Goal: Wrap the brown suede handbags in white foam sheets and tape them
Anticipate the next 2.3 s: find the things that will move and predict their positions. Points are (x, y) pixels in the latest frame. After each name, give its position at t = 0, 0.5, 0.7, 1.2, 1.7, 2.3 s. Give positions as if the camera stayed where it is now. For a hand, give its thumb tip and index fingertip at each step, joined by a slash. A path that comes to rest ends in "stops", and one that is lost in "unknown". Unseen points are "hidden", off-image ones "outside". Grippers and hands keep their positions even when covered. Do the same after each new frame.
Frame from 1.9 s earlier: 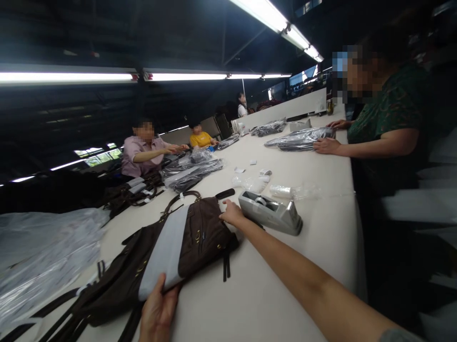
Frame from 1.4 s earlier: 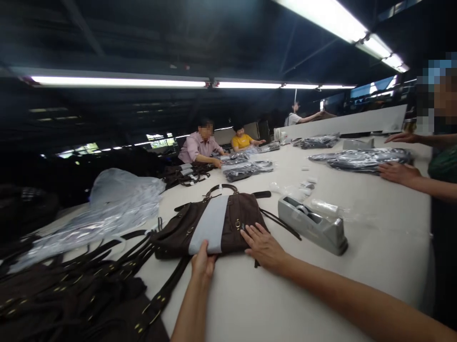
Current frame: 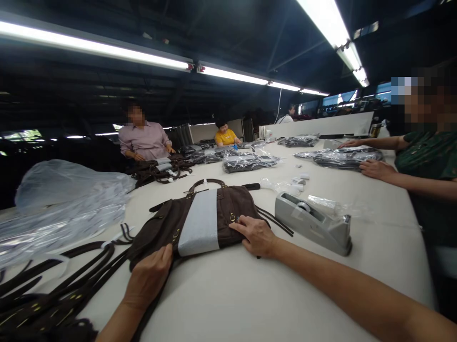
brown suede handbag with white foam band: (199, 221) (201, 218) (200, 221) (197, 214) (193, 203) (195, 204)
left hand: (171, 256)/(175, 252) (174, 252)/(180, 253) (170, 261)/(181, 245) (161, 251)/(177, 235) (174, 252)/(177, 234) unknown
right hand: (241, 239)/(231, 227) (234, 227)/(232, 229) (235, 234)/(230, 229) (235, 226)/(223, 222) (225, 210)/(224, 200) (251, 249)/(244, 236)

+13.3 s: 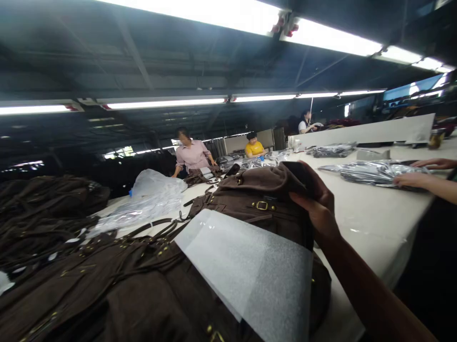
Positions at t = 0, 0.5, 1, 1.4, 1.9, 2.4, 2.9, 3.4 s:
brown suede handbag: (228, 256) (236, 273) (234, 289) (228, 268) stops
white foam sheet: (246, 271) (246, 271) (238, 282) (238, 287) (237, 280) (234, 272) (230, 270) (227, 271)
right hand: (290, 190)/(300, 163) (344, 272)/(337, 260) (235, 233)/(235, 231) (226, 234)/(231, 237) (227, 233)/(228, 227) (225, 239)/(230, 236) (219, 233)/(227, 235) (217, 233)/(213, 226)

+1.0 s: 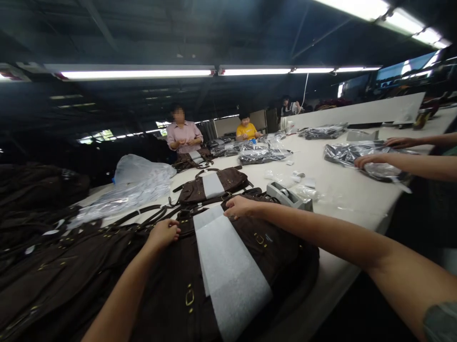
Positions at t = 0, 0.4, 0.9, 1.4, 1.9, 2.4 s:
brown suede handbag: (225, 271) (218, 253) stops
white foam sheet: (228, 266) (229, 269) (229, 262) (224, 256) (220, 254) (217, 256)
left hand: (184, 222)/(182, 225) (175, 238)/(175, 235) (183, 239)/(182, 236) (197, 234)/(200, 228) (202, 248)/(202, 225) (204, 249)/(204, 227)
right hand: (225, 218)/(225, 216) (217, 218)/(222, 221) (217, 218)/(218, 211) (215, 223)/(221, 220) (209, 218)/(218, 220) (206, 219)/(201, 212)

